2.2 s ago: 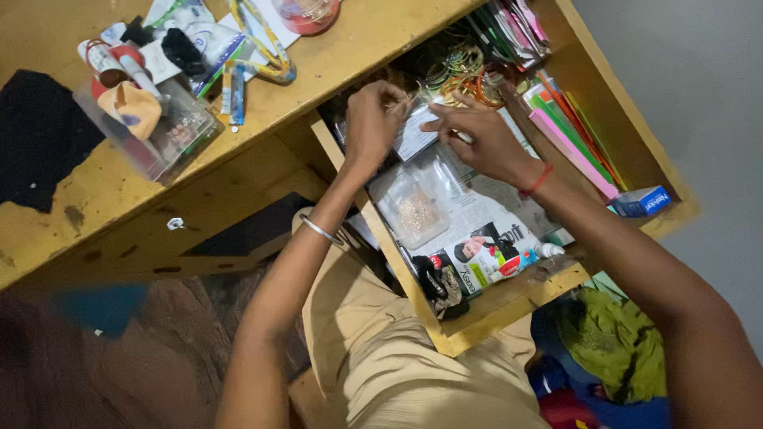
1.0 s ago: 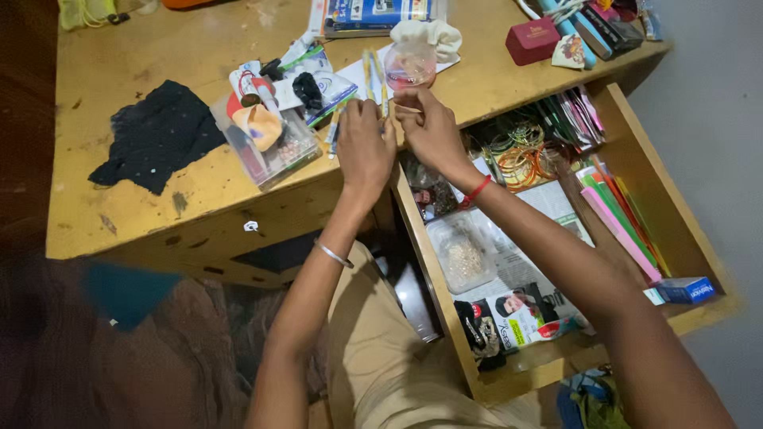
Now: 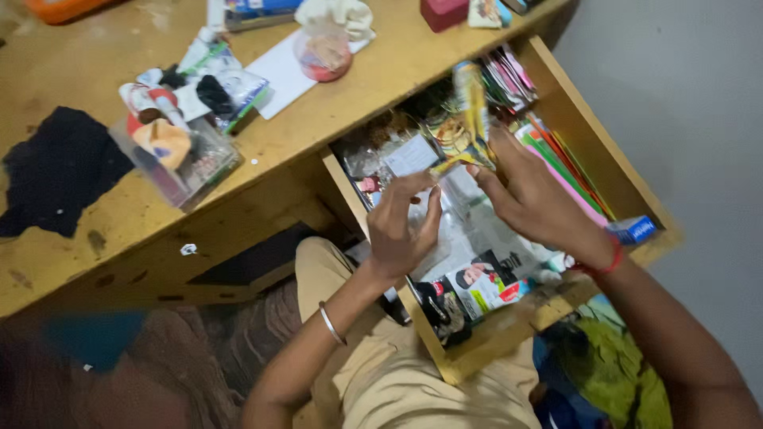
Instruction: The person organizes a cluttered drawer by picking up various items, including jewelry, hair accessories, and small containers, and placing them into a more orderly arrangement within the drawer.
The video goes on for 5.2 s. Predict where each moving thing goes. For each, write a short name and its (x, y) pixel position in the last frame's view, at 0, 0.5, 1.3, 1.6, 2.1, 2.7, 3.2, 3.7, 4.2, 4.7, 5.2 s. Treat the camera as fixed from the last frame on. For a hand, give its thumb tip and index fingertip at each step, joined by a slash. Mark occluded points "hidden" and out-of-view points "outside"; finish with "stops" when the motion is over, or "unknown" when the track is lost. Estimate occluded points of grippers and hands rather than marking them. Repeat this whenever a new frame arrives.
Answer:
yellow and blue sachet strip: (472, 125) (506, 171) (476, 186) (478, 202) (518, 214) (516, 228) (556, 207) (572, 203) (493, 177) (420, 134) (376, 135)
left hand: (439, 193)/(430, 177) (488, 195)/(490, 137) (480, 177)/(485, 173) (477, 197)/(464, 189) (476, 263)/(476, 244) (469, 286)/(459, 286) (499, 213)/(500, 202) (615, 102)/(629, 92) (415, 141)/(433, 125) (379, 191)/(382, 181) (368, 184)/(361, 155)
right hand: (471, 171)/(466, 128) (510, 191)/(506, 150) (463, 216)/(490, 158) (470, 247)/(496, 188) (507, 231)/(525, 198) (505, 240)/(521, 214) (541, 220)/(561, 199) (556, 215)/(577, 195) (490, 198)/(497, 161) (418, 152)/(428, 127) (364, 135)/(378, 122)

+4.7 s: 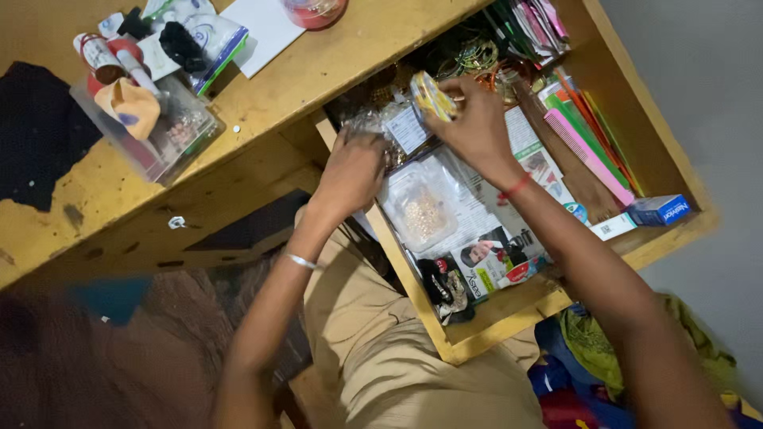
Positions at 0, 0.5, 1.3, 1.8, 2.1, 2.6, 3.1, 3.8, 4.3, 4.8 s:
yellow and blue sachet strip: (433, 98) (383, 97) hidden hidden hidden hidden hidden hidden hidden hidden
round clear jar with pink base: (314, 10) (314, 10) (314, 10) (314, 10) (314, 10) (340, 5) (502, 142) (505, 237) (539, 253) (457, 287)
bunch of black and beige scrunchies: (446, 288) (446, 288) (446, 288) (446, 288) (446, 288) (446, 288) (446, 288) (457, 304) (487, 279) (523, 202)
left hand: (385, 162)/(388, 150) (373, 154)/(365, 121) (375, 132)/(373, 108) (377, 132)/(384, 93) (323, 77)/(313, 44) (324, 105)/(319, 69) (422, 155)/(428, 118) (445, 290)/(467, 280) (462, 286)/(473, 278) (488, 228)/(506, 198)
right hand: (430, 118)/(442, 88) (370, 98)/(385, 83) (401, 81)/(410, 64) (423, 65)/(440, 61) (326, 32)/outside (329, 48)/outside (489, 182)/(520, 95) (503, 259)/(521, 208) (522, 275)/(557, 225) (456, 304)/(456, 287)

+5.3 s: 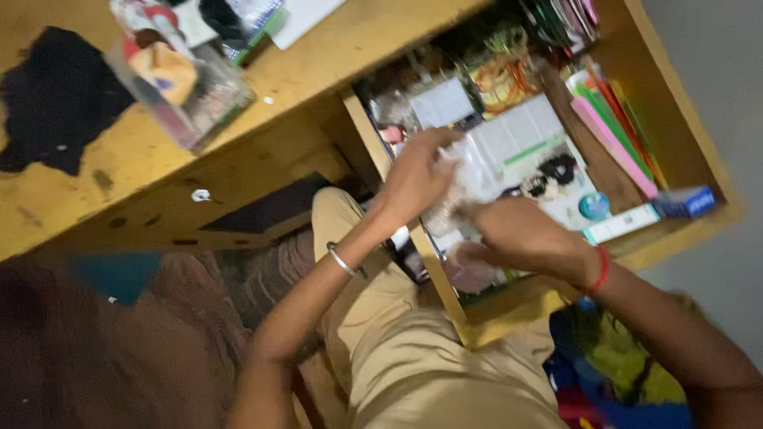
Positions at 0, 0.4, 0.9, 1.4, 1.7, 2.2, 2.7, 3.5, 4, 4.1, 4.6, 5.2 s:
round clear jar with pink base: (470, 269) (459, 260) (459, 260) (459, 260) (459, 260) (459, 260) (459, 260) (475, 263) (476, 269) (476, 254) (459, 173) (473, 198)
clear rectangular box of cosmetics: (185, 93) (185, 93) (182, 75) (171, 70) (132, 83) (62, 120) (122, 93) (553, 164) (552, 195) (556, 200) (495, 247) (498, 254)
peach powder puff: (163, 72) (163, 72) (163, 72) (165, 53) (191, 70) (190, 104) stops
flat red round puff: (135, 26) (135, 26) (135, 26) (137, 18) (142, 27) (158, 63) stops
small white bottle with brown cap: (116, 9) (116, 9) (116, 9) outside (173, 21) (183, 42) stops
slim white cosmetic tube: (170, 32) (170, 32) (170, 32) (188, 24) (222, 53) hidden hidden (222, 102) stops
black scrunchie: (222, 17) (222, 17) (222, 17) (222, 17) (233, 29) (242, 79) stops
left hand: (453, 157)/(453, 130) (315, 17)/outside (158, 92)/(122, 79) (146, 88)/(110, 76) (116, 117)/(48, 103) (132, 181)/(117, 173) (190, 145)/(179, 117) (462, 259)/(487, 235) (474, 269)/(487, 242) (468, 261)/(487, 223) (448, 159)/(457, 138) (466, 174)/(482, 174)
right hand: (461, 255)/(458, 215) (351, 77)/(358, 26) (256, 79)/(249, 54) (238, 96)/(240, 81) (214, 118)/(208, 109) (148, 109)/(137, 71) (209, 82)/(198, 51) (583, 190)/(580, 179) (587, 184)/(567, 160) (580, 187)/(561, 165) (495, 220)/(484, 209) (547, 213)/(559, 221)

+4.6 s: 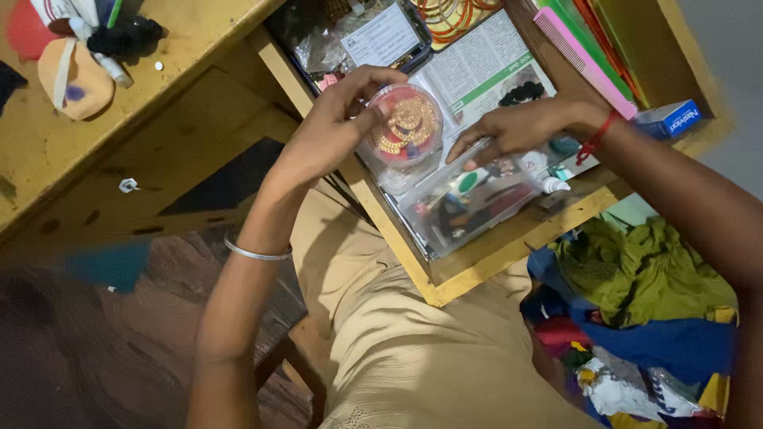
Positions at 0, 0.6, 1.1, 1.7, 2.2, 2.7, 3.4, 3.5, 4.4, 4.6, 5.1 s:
round clear jar with pink base: (402, 124) (432, 150) (468, 199) (457, 180) (443, 161) (447, 157) (431, 169) (433, 169) (434, 164) (434, 147) (473, 82)
small red, blue and white tube: hidden hidden (529, 195) (534, 195) (560, 150) (530, 167) hidden hidden (528, 168) (552, 130) (525, 82)
left hand: (393, 107)/(403, 80) (424, 122)/(445, 119) (509, 179)/(503, 166) (504, 164)/(507, 158) (474, 150)/(477, 144) (482, 157)/(494, 147) (464, 163)/(464, 148) (468, 159)/(470, 145) (481, 160)/(452, 152) (476, 125)/(463, 122) (459, 71)/(448, 55)
right hand: (466, 171)/(457, 158) (524, 155)/(539, 163) (536, 197)/(532, 169) (558, 173)/(575, 166) (583, 115)/(577, 107) (505, 195)/(514, 157) (496, 209)/(500, 143) (502, 202)/(496, 139) (508, 193)/(503, 137) (518, 146)/(523, 114) (491, 67)/(491, 71)

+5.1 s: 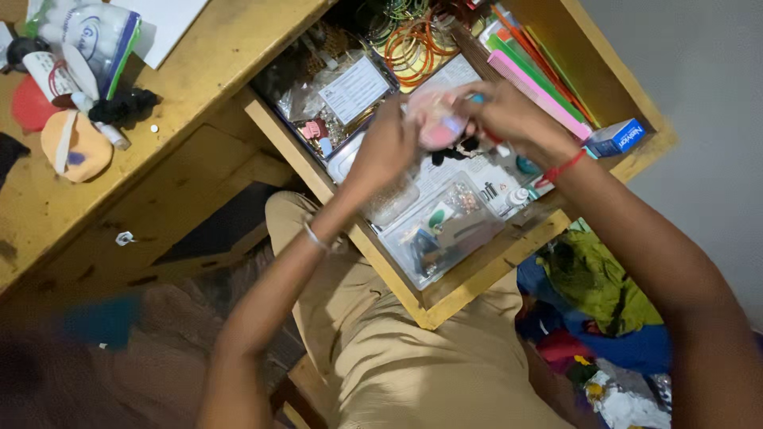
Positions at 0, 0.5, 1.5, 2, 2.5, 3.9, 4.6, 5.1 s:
round clear jar with pink base: (435, 119) (412, 120) (407, 126) stops
small red, blue and white tube: (480, 117) (459, 127) (495, 172) (487, 188) (500, 197) stops
zip bag of cotton balls: (95, 40) (95, 40) (95, 40) (95, 40) (95, 40) hidden (482, 108) (476, 102)
left hand: (421, 111)/(410, 97) (413, 218)/(411, 185) (442, 192)/(449, 182) (432, 195)/(453, 180) (419, 165)/(427, 145) (280, 71)/outside (457, 107)/(456, 105) (449, 107)/(434, 96)
right hand: (449, 105)/(451, 108) (429, 112)/(427, 109) (482, 158)/(475, 158) (479, 162)/(477, 157) (430, 130)/(431, 120) unknown

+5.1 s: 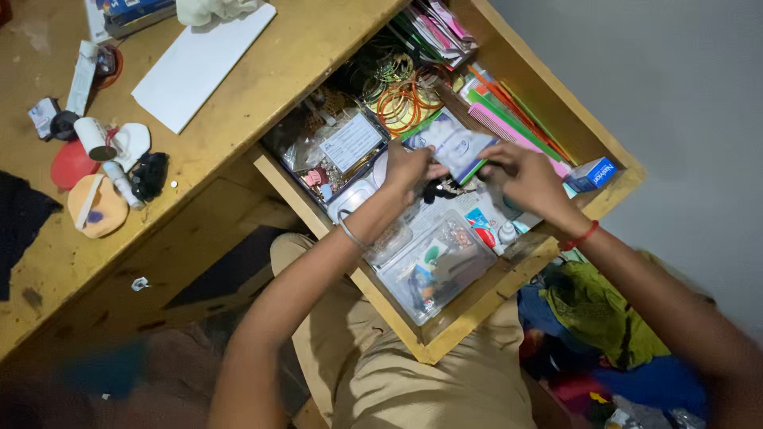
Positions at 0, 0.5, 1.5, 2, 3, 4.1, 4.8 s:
bunch of black and beige scrunchies: (446, 189) (458, 193) (499, 194) (484, 195) (449, 200) hidden hidden
zip bag of cotton balls: (453, 144) (454, 145) (464, 141) (413, 156) (413, 156) hidden hidden
cream white scrunchie: (215, 10) (215, 10) (215, 10) (215, 10) (319, 93) hidden hidden
left hand: (431, 148)/(417, 140) (436, 154)/(403, 131) (471, 180)/(467, 126) (356, 128)/(354, 101) (296, 123)/(266, 83) (371, 178)/(371, 155) (178, 40)/(160, 16)
right hand: (487, 176)/(485, 159) (480, 200)/(475, 193) (495, 195)/(484, 193) (404, 175)/(387, 148) (312, 99)/(306, 70) (352, 150)/(342, 118) outside

